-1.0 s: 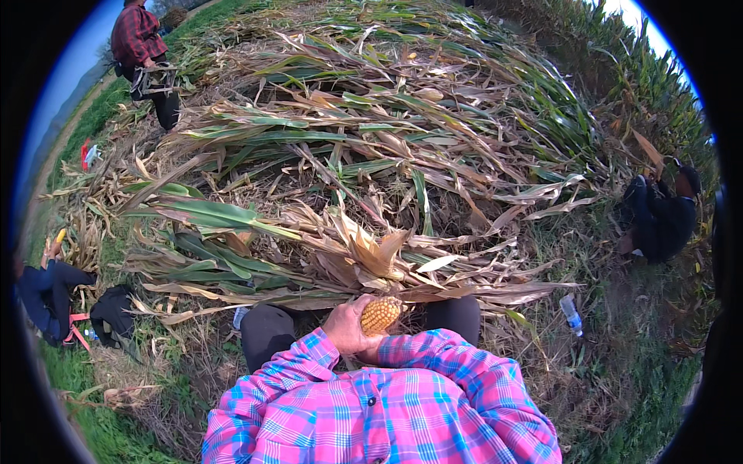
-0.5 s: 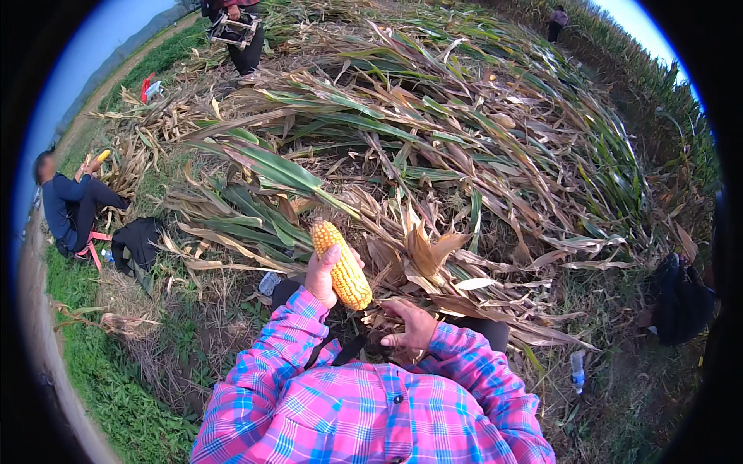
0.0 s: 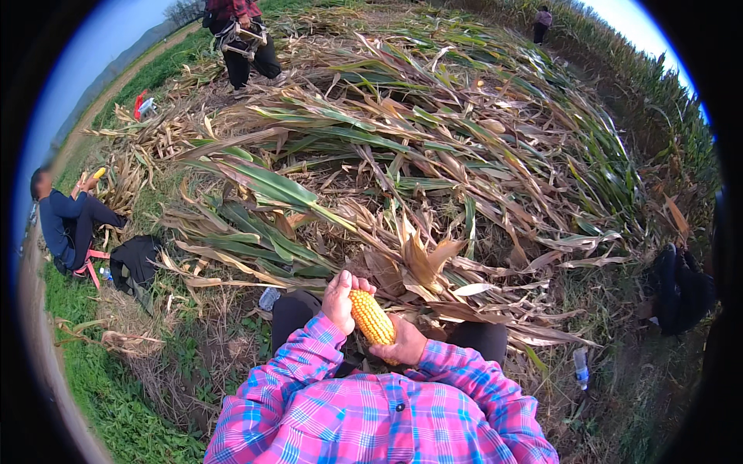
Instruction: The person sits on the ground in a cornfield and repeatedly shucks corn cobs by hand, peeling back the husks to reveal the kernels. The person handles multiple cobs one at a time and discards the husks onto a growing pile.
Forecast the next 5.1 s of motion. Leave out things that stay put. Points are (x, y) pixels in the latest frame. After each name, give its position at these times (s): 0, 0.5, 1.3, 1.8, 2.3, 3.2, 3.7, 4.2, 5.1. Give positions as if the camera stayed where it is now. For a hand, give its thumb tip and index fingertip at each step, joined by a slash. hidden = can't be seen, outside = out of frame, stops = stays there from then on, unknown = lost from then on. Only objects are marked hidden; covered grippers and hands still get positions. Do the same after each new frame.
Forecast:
shucked yellow corn cob: (373, 321) (365, 364) hidden hidden hidden hidden hidden hidden hidden
corn stalk with green leaves and opened husk: (369, 238) (369, 238) (369, 238) (369, 238) (369, 238) (369, 238) (369, 238) (381, 240) (348, 281)
left hand: (343, 270)/(352, 284) (332, 292)/(337, 302) (349, 312)/(350, 309) (348, 315)/(349, 311) (355, 320)/(356, 316) (356, 325)/(356, 320) (358, 303)/(360, 296) (389, 305)/(391, 304) (391, 293)/(394, 292)
right hand: (371, 350)/(378, 322) (386, 371)/(384, 350) (426, 307)/(427, 300) (417, 339)/(417, 332) (417, 330)/(417, 327) (416, 337)/(416, 334) (388, 290)/(389, 287) (419, 229)/(427, 222) (372, 270)/(378, 263)

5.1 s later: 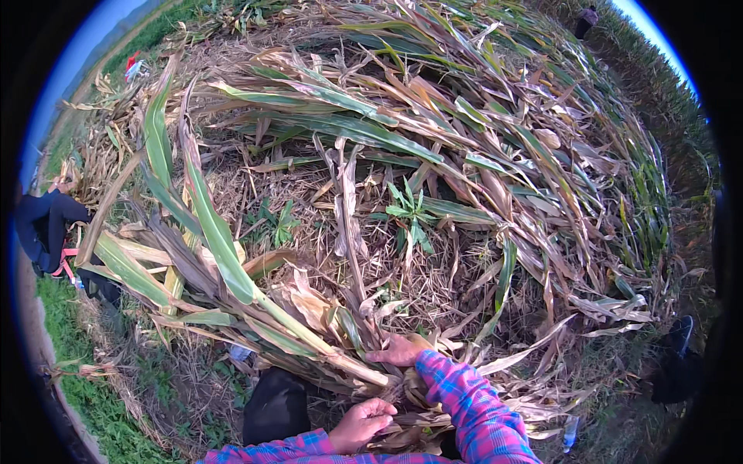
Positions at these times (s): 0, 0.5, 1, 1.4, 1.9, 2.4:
corn stalk with green leaves and opened husk: (337, 358) (338, 364) (391, 302) stops
left hand: (391, 419)/(395, 412) (381, 401)/(383, 394) (381, 438)/(382, 431) (375, 426)/(377, 422) (379, 439)/(373, 438) unknown
right hand: (369, 358)/(378, 333) (391, 351)/(409, 337) (484, 429)/(490, 419) (491, 406)/(495, 401) (485, 416)/(490, 409) (475, 418)/(480, 410)

